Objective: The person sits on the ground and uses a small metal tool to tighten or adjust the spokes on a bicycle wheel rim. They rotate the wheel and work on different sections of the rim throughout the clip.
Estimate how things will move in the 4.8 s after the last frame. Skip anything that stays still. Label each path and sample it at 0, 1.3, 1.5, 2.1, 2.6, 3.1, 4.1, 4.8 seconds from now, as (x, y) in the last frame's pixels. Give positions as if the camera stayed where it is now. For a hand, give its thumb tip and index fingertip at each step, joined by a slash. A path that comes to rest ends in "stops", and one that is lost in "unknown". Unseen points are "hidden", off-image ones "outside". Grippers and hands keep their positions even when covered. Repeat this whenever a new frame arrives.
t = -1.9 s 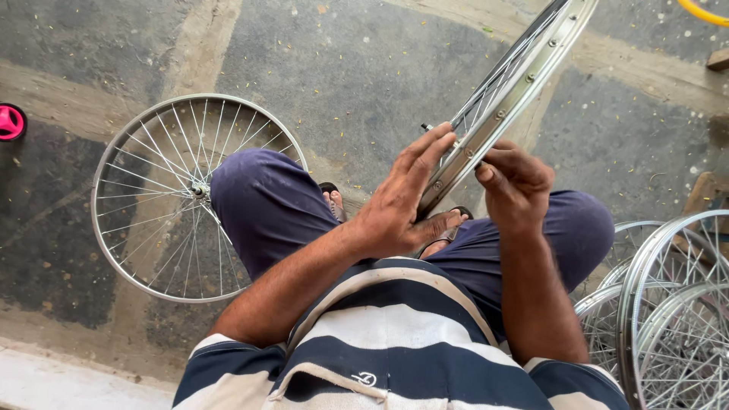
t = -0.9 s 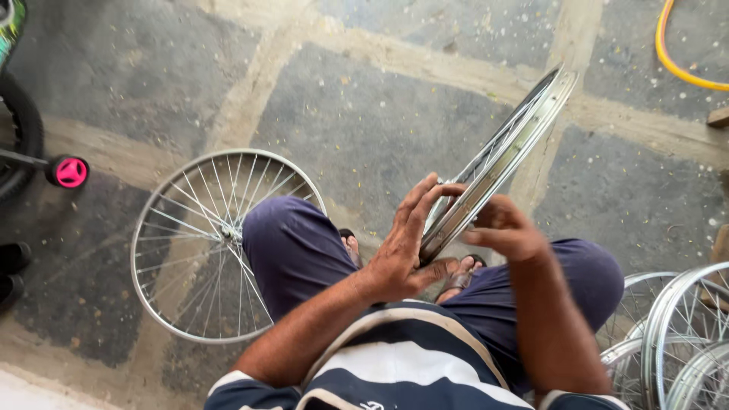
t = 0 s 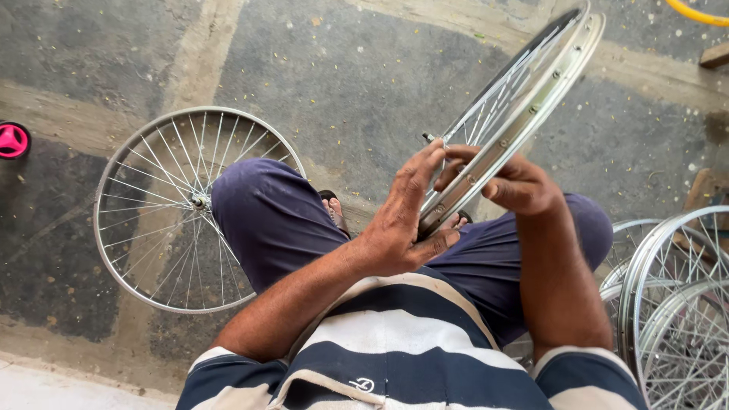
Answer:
silver spoked bicycle wheel: (503, 121) (503, 117) (494, 130) (483, 137) (482, 140) (485, 138) (480, 136) (482, 124)
small metal spoke wrench: hidden (498, 155) (489, 153) (462, 147) (471, 148) (461, 161) (493, 151) (487, 165)
left hand: (458, 237)/(436, 154) (443, 219)/(460, 144) (455, 215)/(471, 134) (440, 180)/(459, 135) (456, 146)/(487, 147) (422, 134)/(473, 170) (461, 190)/(467, 99) (411, 238)/(418, 186)
right hand: (493, 189)/(459, 159) (479, 170)/(509, 152) (465, 175)/(486, 150) (458, 170)/(472, 138) (463, 180)/(477, 140) (454, 153)/(479, 154) (494, 161)/(499, 139) (491, 149)/(464, 145)

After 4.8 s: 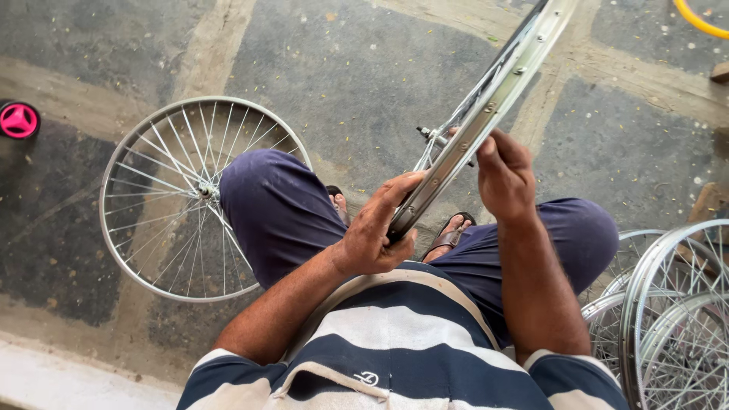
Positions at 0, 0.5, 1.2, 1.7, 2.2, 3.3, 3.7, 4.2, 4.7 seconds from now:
silver spoked bicycle wheel: (478, 117) (481, 118) (487, 111) (479, 111) (482, 109) (481, 106) (475, 106) (481, 107) (470, 143)
small metal spoke wrench: (484, 158) (479, 168) (453, 150) (473, 173) hidden hidden hidden hidden hidden
left hand: (407, 230)/(414, 176) (415, 235)/(421, 178) (445, 227)/(421, 150) (440, 225)/(409, 145) (443, 226)/(410, 141) (437, 223)/(399, 142) (436, 223)/(400, 141) (439, 225)/(405, 144) (433, 226)/(424, 138)
right hand: (488, 143)/(461, 139) (448, 139)/(470, 153) (434, 156)/(435, 144) (439, 142)/(469, 164) (452, 173)/(443, 139) (434, 153)/(458, 139) (456, 159)/(460, 140) (474, 158)/(456, 135) (446, 144)/(473, 142)

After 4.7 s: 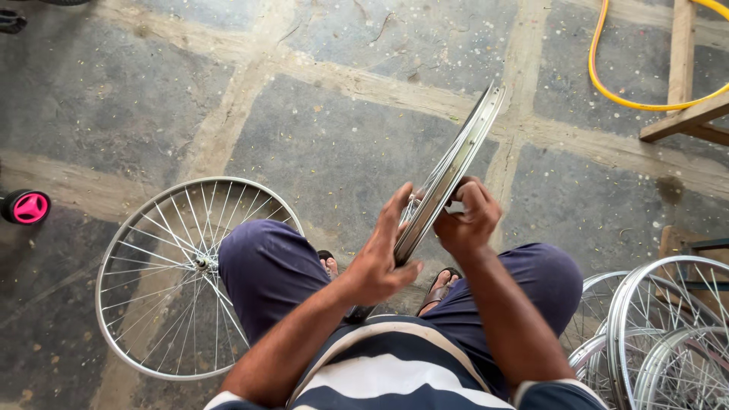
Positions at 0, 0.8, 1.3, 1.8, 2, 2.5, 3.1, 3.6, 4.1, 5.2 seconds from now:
silver spoked bicycle wheel: (442, 188) (449, 159) (453, 153) (455, 154) (452, 154) (438, 165) (433, 179) (437, 191) (440, 177) (436, 195)
left hand: (417, 264)/(402, 185) (418, 255)/(398, 177) (419, 251)/(399, 176) (421, 250)/(401, 176) (420, 250)/(401, 175) (426, 235)/(417, 153) (406, 197)/(417, 167) (417, 197)/(438, 201) (415, 201)/(436, 191) (421, 201)/(441, 210)
right hand: (422, 190)/(445, 187) (434, 203)/(430, 176) (422, 187)/(434, 171) (415, 183)/(433, 172) (413, 186)/(455, 177) (428, 207)/(434, 182) (420, 210)/(426, 181) (428, 225)/(427, 189) (420, 205)/(431, 181) (429, 230)/(425, 195)

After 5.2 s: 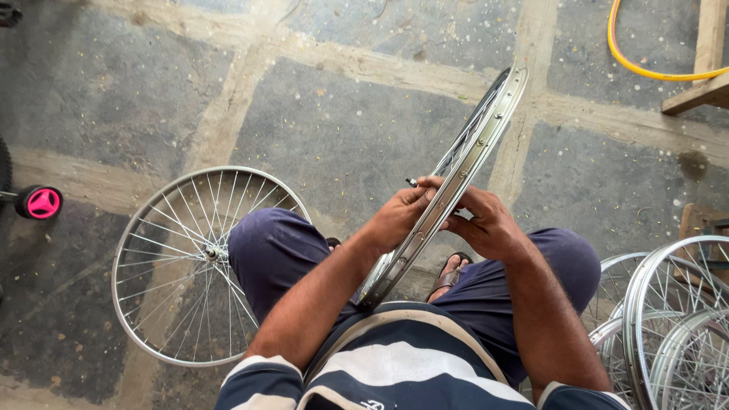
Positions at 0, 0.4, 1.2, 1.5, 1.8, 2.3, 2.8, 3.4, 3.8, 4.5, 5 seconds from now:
silver spoked bicycle wheel: (444, 184) (456, 165) (440, 164) (453, 152) (453, 154) (456, 151) (459, 146) (438, 167) (442, 171) (439, 157) (438, 160)
left hand: (430, 192)/(450, 200) (394, 176)/(438, 177) (450, 194)/(443, 113) (418, 249)/(418, 185) (410, 257)/(408, 203) (411, 263)/(409, 210) (432, 259)/(412, 192) (429, 250)/(413, 179) (432, 251)/(418, 185) (424, 239)/(408, 172) (422, 241)/(406, 176)
right hand: (437, 220)/(432, 185) (420, 193)/(445, 190) (447, 198)/(445, 190) (463, 180)/(460, 162) (458, 178)/(456, 170) (459, 194)/(439, 173) (428, 194)/(457, 193) (426, 206)/(419, 180) (416, 205)/(408, 181) (413, 194)/(413, 175) (418, 182)/(438, 193)

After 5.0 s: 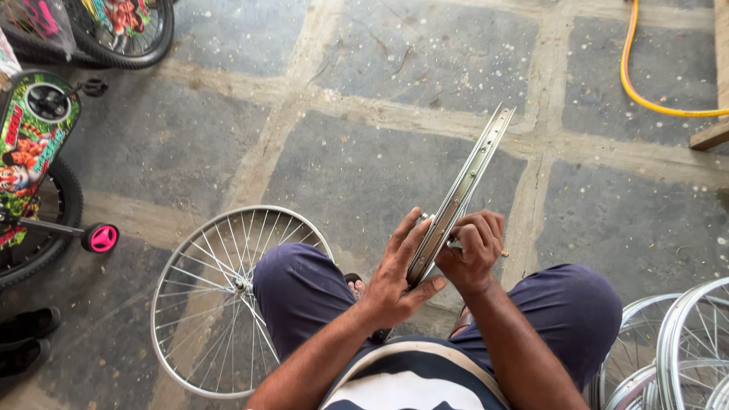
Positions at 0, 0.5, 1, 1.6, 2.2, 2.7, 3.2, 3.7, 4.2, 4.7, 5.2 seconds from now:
silver spoked bicycle wheel: (453, 205) (464, 196) (463, 194) (463, 193) (465, 193) (461, 196) (449, 207) (445, 210) (458, 215) stops
small metal spoke wrench: (453, 241) (462, 246) (470, 250) hidden hidden hidden (439, 213) (433, 222) (440, 227) (447, 232) (447, 231)
left hand: (442, 281)/(424, 220) (449, 294)/(413, 220) (448, 293)/(413, 221) (445, 292)/(413, 221) (447, 293)/(414, 222) (428, 295)/(429, 234) (437, 278)/(422, 202) (415, 226)/(440, 213) (441, 222)/(468, 221) (438, 241)/(460, 227) (441, 221)/(462, 214)
right hand: (436, 226)/(455, 236) (464, 236)/(446, 225) (428, 240)/(465, 240) (462, 234)/(448, 225) (437, 236)/(463, 230) (468, 215)/(453, 208) (450, 235)/(452, 223) (438, 245)/(450, 214) (444, 244)/(447, 213) (442, 237)/(457, 223) (439, 239)/(450, 217)

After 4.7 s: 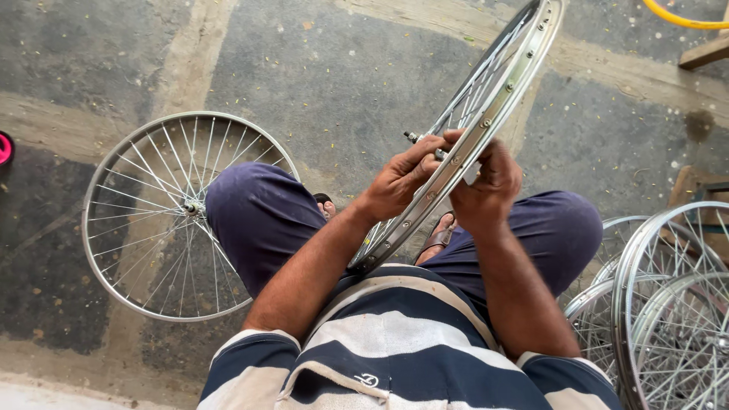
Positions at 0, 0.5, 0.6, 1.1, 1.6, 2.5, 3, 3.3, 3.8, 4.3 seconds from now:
silver spoked bicycle wheel: (461, 131) (460, 132) (458, 132) (463, 134) (468, 134) (450, 133) (456, 116) (460, 116) (448, 130) (468, 113)
small metal spoke wrench: (442, 155) (441, 154) (441, 153) (449, 151) hidden hidden (440, 176) (426, 156) hidden hidden
left hand: (430, 165)/(456, 148) (437, 140)/(460, 132) (433, 138)/(453, 130) (436, 153)/(461, 142) (409, 138)/(466, 150) (469, 157)/(465, 57) (410, 224)/(409, 161) (409, 230)/(415, 165) (446, 194)/(432, 104) (439, 223)/(424, 151)
right hand: (437, 161)/(456, 145) (431, 163)/(449, 136) (434, 147)/(461, 145) (458, 171)/(466, 145) (446, 169)/(456, 142) (457, 164)/(457, 152) (442, 171)/(444, 157) (437, 171)/(438, 164) (441, 184)/(437, 167) (446, 172)/(440, 154)

